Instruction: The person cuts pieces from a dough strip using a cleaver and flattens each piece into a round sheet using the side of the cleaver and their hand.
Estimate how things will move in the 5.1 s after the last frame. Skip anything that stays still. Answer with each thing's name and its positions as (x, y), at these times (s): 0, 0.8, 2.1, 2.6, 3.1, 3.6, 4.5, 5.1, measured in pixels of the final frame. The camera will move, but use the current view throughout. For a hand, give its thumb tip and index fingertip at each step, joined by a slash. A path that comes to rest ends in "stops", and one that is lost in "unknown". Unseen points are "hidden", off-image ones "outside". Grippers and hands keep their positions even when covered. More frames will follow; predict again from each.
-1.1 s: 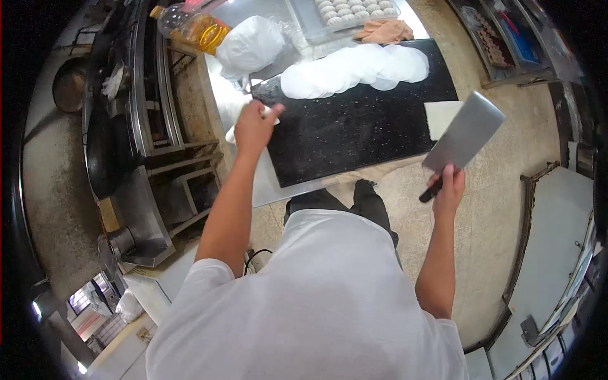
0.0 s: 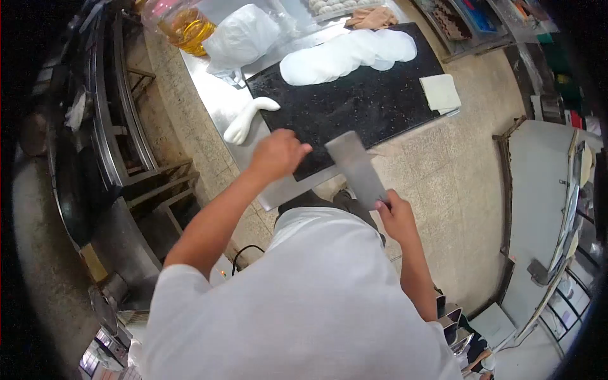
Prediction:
steel cleaver with black handle: (358, 173) (347, 174) (363, 142) (371, 138) (375, 136) (383, 141) (352, 194) (351, 153)
white dough piece / round sheet: hidden hidden (332, 144) (332, 144) (332, 144) (332, 144) (336, 144) (320, 114)
left hand: (306, 155)/(293, 151) (358, 170)/(375, 148) (378, 142)/(397, 121) (389, 132)/(405, 110) (393, 130)/(408, 107) (400, 138)/(416, 116) (362, 128)/(353, 119) (315, 89)/(313, 79)
right hand: (378, 206)/(382, 204) (351, 189)/(357, 186) (365, 165)/(384, 155) (371, 159)/(390, 152) (374, 155)/(389, 147) (383, 162)/(398, 156) (354, 226)/(368, 223) (373, 179)/(382, 169)

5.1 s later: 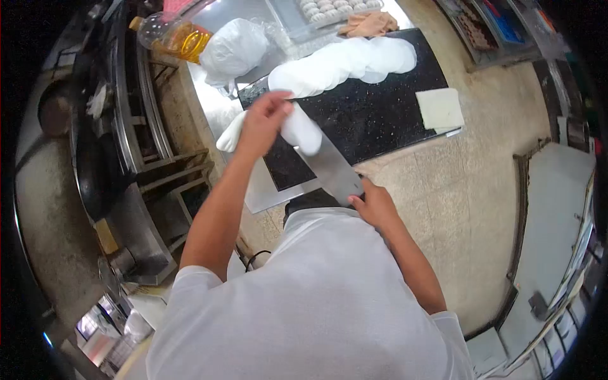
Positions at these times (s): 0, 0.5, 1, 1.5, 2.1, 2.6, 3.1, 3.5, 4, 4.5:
steel cleaver with black handle: (332, 169) (457, 118) (326, 173) (249, 193) (416, 198) (399, 145) (340, 167) (341, 156) (349, 151) (353, 151)
long white dough strip: (231, 134) (227, 135) (236, 147) (233, 148) (231, 141) (231, 141) (231, 141) hidden hidden hidden
white dough piece / round sheet: (301, 129) (282, 87) stops
white dough piece / round sheet: hidden hidden hidden (240, 174) hidden hidden (313, 158) (313, 156) stops
left hand: (289, 108)/(290, 96) (271, 114)/(255, 108) (245, 174)/(238, 165) (239, 180)/(235, 174) (332, 163)/(340, 140) (357, 156)/(366, 127) (359, 156)/(379, 133) (352, 153)/(377, 136) (361, 150)/(383, 129) (367, 151)/(387, 130)
right hand: (351, 197)/(362, 188) (444, 142)/(440, 145) (329, 210)/(333, 210) (273, 216)/(276, 214) (407, 234)/(407, 232) (395, 173)/(394, 179) (344, 179)/(359, 182) (343, 176)/(366, 168) (340, 180)/(366, 172) (344, 182)/(371, 172)

